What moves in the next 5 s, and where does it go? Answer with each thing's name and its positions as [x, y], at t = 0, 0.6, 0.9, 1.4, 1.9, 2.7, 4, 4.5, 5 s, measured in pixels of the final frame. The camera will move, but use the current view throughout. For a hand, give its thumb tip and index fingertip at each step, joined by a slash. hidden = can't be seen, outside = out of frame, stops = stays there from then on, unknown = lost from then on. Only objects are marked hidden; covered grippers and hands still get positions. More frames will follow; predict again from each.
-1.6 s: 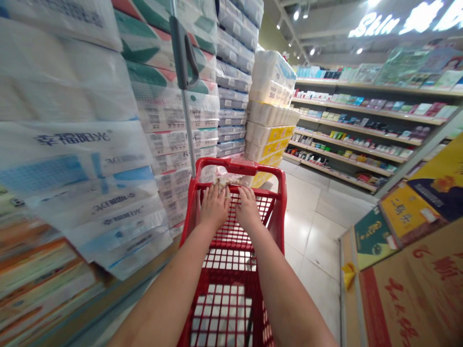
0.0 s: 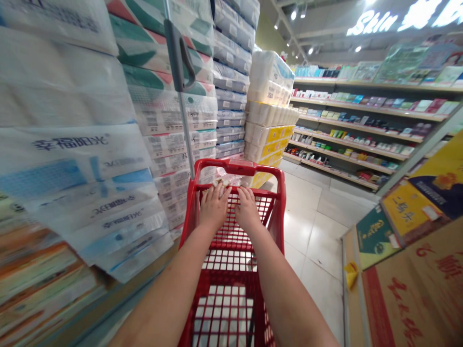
left hand: [226, 201]/[230, 188] [217, 202]/[223, 186] [216, 202]/[221, 186] [218, 202]/[223, 186] [220, 203]/[225, 188] [220, 203]/[226, 188] [218, 202]/[220, 186] [222, 202]/[223, 187] [222, 202]/[224, 187]

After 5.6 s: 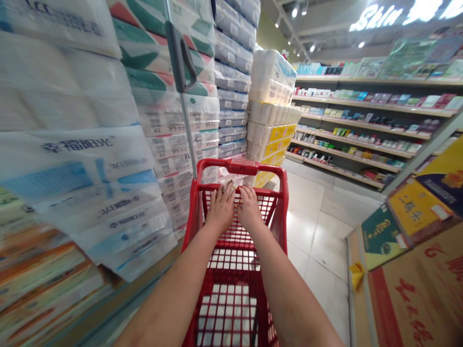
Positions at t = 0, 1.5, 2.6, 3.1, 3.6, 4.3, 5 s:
crumpled whitish cleaning rag: [229, 186] [229, 186] [219, 185] [217, 184] [230, 186] [246, 192] [237, 189]
left hand: [230, 203]/[233, 189] [230, 203]/[232, 189] [227, 201]/[226, 186] [225, 199]/[219, 184] [231, 203]/[234, 189] [237, 207]/[240, 185] [224, 207]/[225, 188]

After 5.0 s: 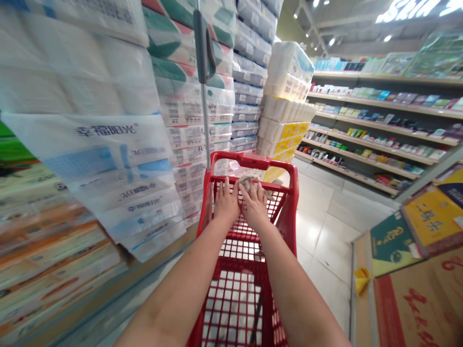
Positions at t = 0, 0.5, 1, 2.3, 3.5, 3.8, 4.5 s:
crumpled whitish cleaning rag: [248, 183] [248, 183] [256, 184] [253, 183] [257, 191] [257, 192] [253, 198]
left hand: [235, 199]/[236, 182] [235, 198]/[236, 181] [237, 199]/[236, 181] [236, 199]/[236, 182] [236, 200]/[236, 182] [235, 201]/[237, 182] [247, 199]/[252, 196]
right hand: [247, 206]/[242, 185] [249, 203]/[244, 185] [256, 196]/[255, 185] [252, 200]/[248, 189] [262, 194]/[258, 192] [267, 194]/[263, 185] [258, 189]/[258, 180]

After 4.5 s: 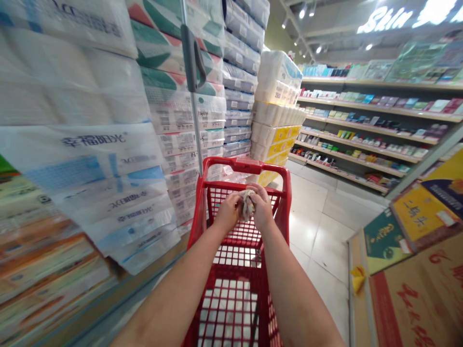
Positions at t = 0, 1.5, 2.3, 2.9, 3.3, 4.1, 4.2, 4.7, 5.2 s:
crumpled whitish cleaning rag: [247, 202] [244, 203] [241, 207] [238, 215] [236, 217] [237, 225] [237, 225] [239, 222] [242, 217]
red shopping cart's hinged mesh panel: [239, 217] [239, 217] [237, 223] [236, 226] [236, 229] [239, 239] [239, 241] stops
left hand: [241, 204]/[246, 200] [233, 224]/[229, 217] [232, 214]/[226, 218] [232, 212]/[225, 217] [233, 214]/[223, 219] [225, 218]/[225, 213] [228, 219]/[227, 213] [230, 213]/[226, 216] [241, 230]/[238, 231]
right hand: [251, 193]/[251, 185] [249, 207]/[241, 202] [244, 206]/[242, 199] [241, 214]/[239, 208] [241, 215]/[238, 208] [244, 223]/[239, 217] [245, 223]/[239, 216] [246, 220]/[241, 214] [246, 219]/[243, 213]

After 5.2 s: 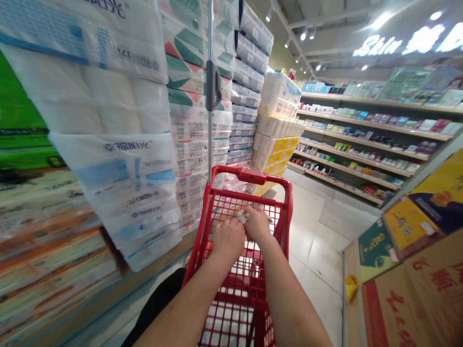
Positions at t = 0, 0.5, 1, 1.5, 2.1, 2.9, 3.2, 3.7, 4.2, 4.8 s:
crumpled whitish cleaning rag: [242, 218] [242, 221] [258, 201] [256, 215] [253, 212] [251, 210] [253, 209] [240, 211] [251, 206] [240, 209]
left hand: [241, 228]/[239, 230] [247, 246]/[243, 249] [256, 242]/[248, 243] [250, 245]/[244, 246] [248, 241]/[243, 241] [247, 238]/[244, 237] [247, 238]/[245, 237] [243, 240]/[243, 235] [248, 239]/[245, 237] [242, 241]/[244, 233]
right hand: [246, 220]/[244, 215] [249, 221]/[243, 213] [270, 204]/[259, 192] [249, 224]/[252, 208] [256, 222]/[247, 209] [255, 217]/[246, 207] [255, 215]/[248, 206] [247, 218]/[237, 211] [253, 216]/[246, 208] [244, 219]/[235, 211]

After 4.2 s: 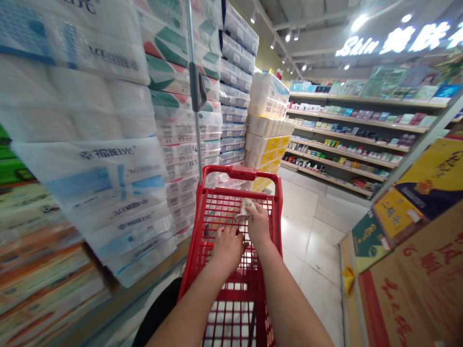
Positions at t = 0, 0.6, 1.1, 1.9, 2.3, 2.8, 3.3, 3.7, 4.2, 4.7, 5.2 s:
crumpled whitish cleaning rag: [246, 208] [235, 212] [236, 218] [234, 209] [214, 206] [225, 207] [217, 205] [226, 207] [232, 209] [215, 207] [231, 213]
left hand: [245, 242]/[242, 241] [239, 245]/[241, 236] [244, 243]/[242, 240] [239, 225]/[243, 210] [219, 217]/[222, 206] [224, 220]/[232, 209] [223, 217]/[226, 205] [225, 221]/[235, 211] [228, 223]/[240, 213] [219, 219]/[225, 209] [229, 225]/[237, 221]
right hand: [249, 218]/[241, 210] [240, 222]/[231, 214] [249, 215]/[245, 215] [246, 215]/[240, 213] stops

